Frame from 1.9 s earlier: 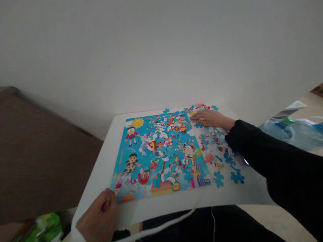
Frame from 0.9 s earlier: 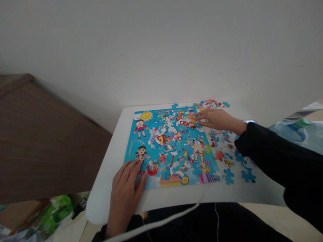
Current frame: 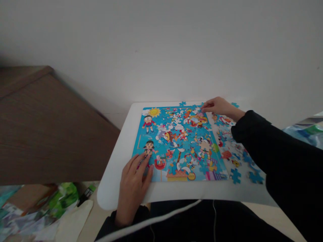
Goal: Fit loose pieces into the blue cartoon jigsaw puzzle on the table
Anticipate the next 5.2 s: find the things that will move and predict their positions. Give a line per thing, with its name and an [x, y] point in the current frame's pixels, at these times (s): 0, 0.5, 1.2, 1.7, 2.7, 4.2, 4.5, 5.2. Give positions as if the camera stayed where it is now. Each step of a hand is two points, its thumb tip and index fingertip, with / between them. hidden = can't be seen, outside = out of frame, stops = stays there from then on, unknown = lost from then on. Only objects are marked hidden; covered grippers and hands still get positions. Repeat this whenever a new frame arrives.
pink and blue puzzle piece: [203, 108] [190, 128] [160, 165] [148, 162] [148, 160] [148, 155] stops
left hand: [151, 167]/[151, 156] [152, 168]/[153, 158] [151, 175]/[155, 166] [144, 169]/[147, 162] [142, 166]/[146, 155] [143, 168]/[147, 154] [144, 168]/[147, 155] [147, 170]/[151, 158]
right hand: [200, 111]/[200, 110] [190, 127]/[191, 130] [161, 158]/[162, 160] [153, 163]/[151, 164] [148, 166]/[150, 159] [156, 148]/[154, 146] [157, 148]/[153, 147] [191, 143]/[188, 142]

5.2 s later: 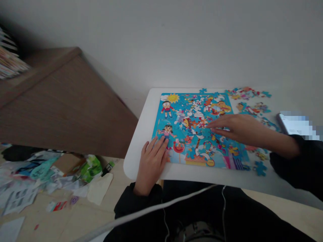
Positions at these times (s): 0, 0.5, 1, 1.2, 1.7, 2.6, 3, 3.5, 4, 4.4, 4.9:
left hand: [166, 151]/[169, 141] [182, 156]/[181, 143] [202, 148]/[197, 133] [201, 149]/[198, 137] [201, 151]/[201, 141] [209, 159]/[205, 139] [196, 148]/[197, 142] [188, 156]/[189, 149] [208, 169]/[209, 155] [222, 168]/[217, 150] [237, 171]/[233, 151]
right hand: [212, 129]/[207, 129] [237, 153]/[223, 145] [241, 137]/[229, 132] [243, 134]/[232, 130] [237, 133]/[228, 129] [216, 127]/[207, 112] [222, 128]/[213, 113] [243, 161]/[227, 144] [258, 187]/[246, 167] [261, 187]/[256, 166] [280, 187]/[275, 170]

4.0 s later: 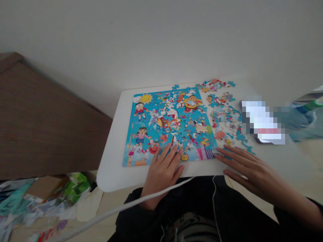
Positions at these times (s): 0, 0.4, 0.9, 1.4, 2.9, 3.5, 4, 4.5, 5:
white patterned puzzle piece: hidden hidden hidden hidden hidden hidden [234, 115] [243, 92] [229, 102]
left hand: [183, 165]/[183, 152] [195, 162]/[191, 145] [209, 162]/[206, 143] [209, 163]/[206, 144] [192, 163]/[194, 150] [189, 163]/[190, 151] [187, 162]/[189, 150] [184, 162]/[189, 151] [185, 161]/[189, 151]
right hand: [227, 173]/[215, 157] [231, 171]/[223, 154] [246, 168]/[239, 154] [241, 167]/[233, 156] [251, 144]/[250, 135] [247, 145]/[246, 141] [233, 120]/[230, 113] [236, 94]/[237, 91] [228, 111]/[225, 106]

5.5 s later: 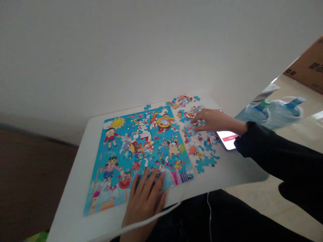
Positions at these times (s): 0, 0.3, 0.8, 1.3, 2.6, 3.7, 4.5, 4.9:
right hand: [194, 129]/[191, 124] [192, 129]/[192, 128] [185, 128]/[185, 129] [198, 134]/[198, 134] [186, 107]/[183, 107] [184, 117]/[175, 113] [189, 117]/[181, 114] [192, 109]/[186, 107]

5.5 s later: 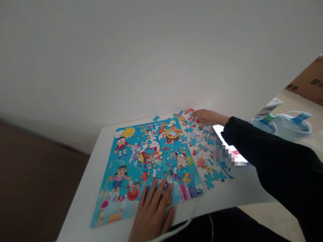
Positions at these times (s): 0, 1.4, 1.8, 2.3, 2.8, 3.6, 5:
left hand: [167, 205]/[171, 186] [168, 206]/[172, 186] [170, 206]/[172, 185] [173, 209]/[173, 185] [174, 212]/[173, 188] [174, 211]/[173, 190] [175, 215]/[175, 190]
right hand: [197, 119]/[190, 116] [207, 114]/[199, 113] [193, 117]/[182, 115] [191, 118]/[180, 117] [169, 137]/[162, 137] [175, 137]/[168, 136] [147, 130]/[143, 127]

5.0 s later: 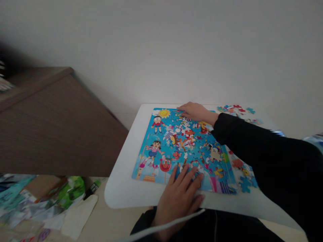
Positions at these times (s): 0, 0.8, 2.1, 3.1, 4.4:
blue multicolored puzzle piece: hidden hidden [190, 114] [183, 114] [158, 131]
left hand: [202, 198]/[204, 177] [203, 198]/[204, 177] [201, 195]/[203, 177] [170, 165]/[159, 149] [171, 165]/[160, 149]
right hand: [181, 115]/[177, 111] [191, 142]/[188, 139] [191, 115]/[187, 115] [184, 115]/[182, 115] [159, 133]/[156, 132]

